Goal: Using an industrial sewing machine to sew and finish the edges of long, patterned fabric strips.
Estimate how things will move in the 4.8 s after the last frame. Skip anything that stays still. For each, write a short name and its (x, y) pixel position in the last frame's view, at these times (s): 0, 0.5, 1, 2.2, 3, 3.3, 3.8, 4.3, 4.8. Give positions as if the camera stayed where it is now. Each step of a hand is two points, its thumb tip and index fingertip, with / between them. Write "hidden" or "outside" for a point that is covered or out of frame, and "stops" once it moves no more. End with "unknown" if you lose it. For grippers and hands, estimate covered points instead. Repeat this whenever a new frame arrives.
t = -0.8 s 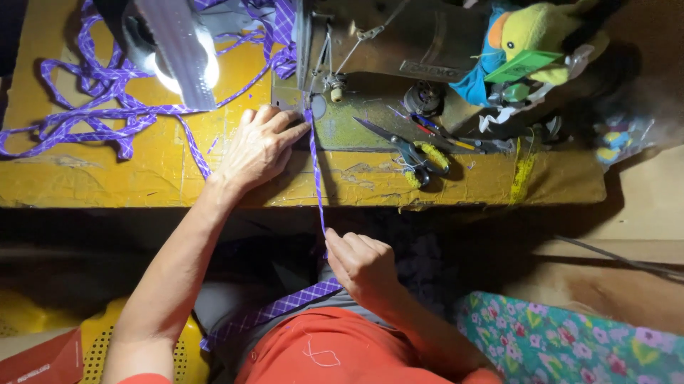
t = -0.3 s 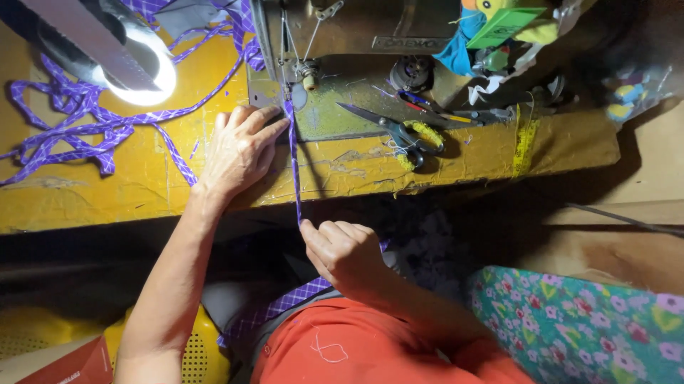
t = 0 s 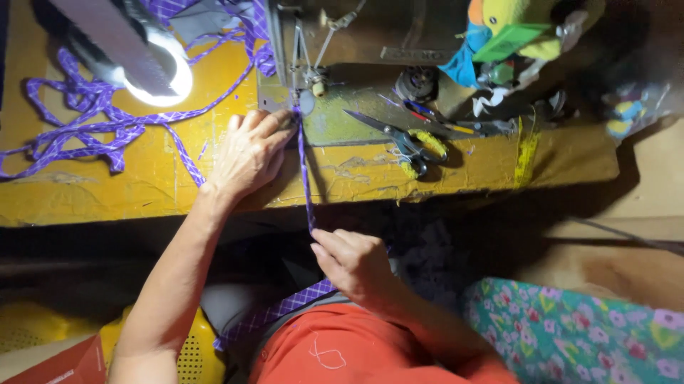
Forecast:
left hand: (283, 146)/(293, 132) (280, 137)/(290, 121) (276, 141)/(293, 124) (280, 135)/(294, 122) (281, 140)/(297, 125) (281, 141)/(299, 125) (290, 139)/(301, 126) (281, 130)/(296, 118) (273, 132)/(292, 114)
right hand: (318, 245)/(310, 232) (321, 260)/(324, 265) (320, 245)/(318, 242) (315, 266)/(325, 278) (325, 252)/(338, 267) (325, 253)/(340, 267) (316, 260)/(337, 274) (311, 253)/(315, 263) (309, 249)/(320, 268)

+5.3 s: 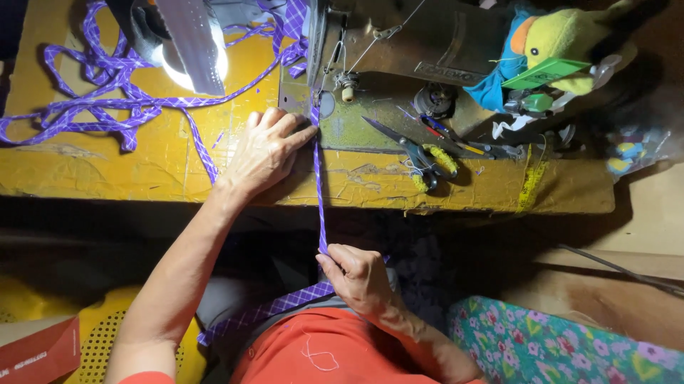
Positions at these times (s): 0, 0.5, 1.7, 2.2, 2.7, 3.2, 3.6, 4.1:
left hand: (300, 139)/(317, 126) (302, 142)/(317, 127) (299, 143)/(319, 131) (303, 146)/(322, 133) (297, 140)/(317, 128) (292, 124)/(316, 112) (302, 145)/(318, 134) (291, 81)/(294, 81)
right hand: (320, 255)/(340, 270) (319, 262)/(340, 278) (322, 268)/(343, 283) (323, 270)/(341, 287) (314, 272)/(336, 289) (319, 262)/(338, 280) (325, 266)/(341, 283) (325, 271)/(347, 285)

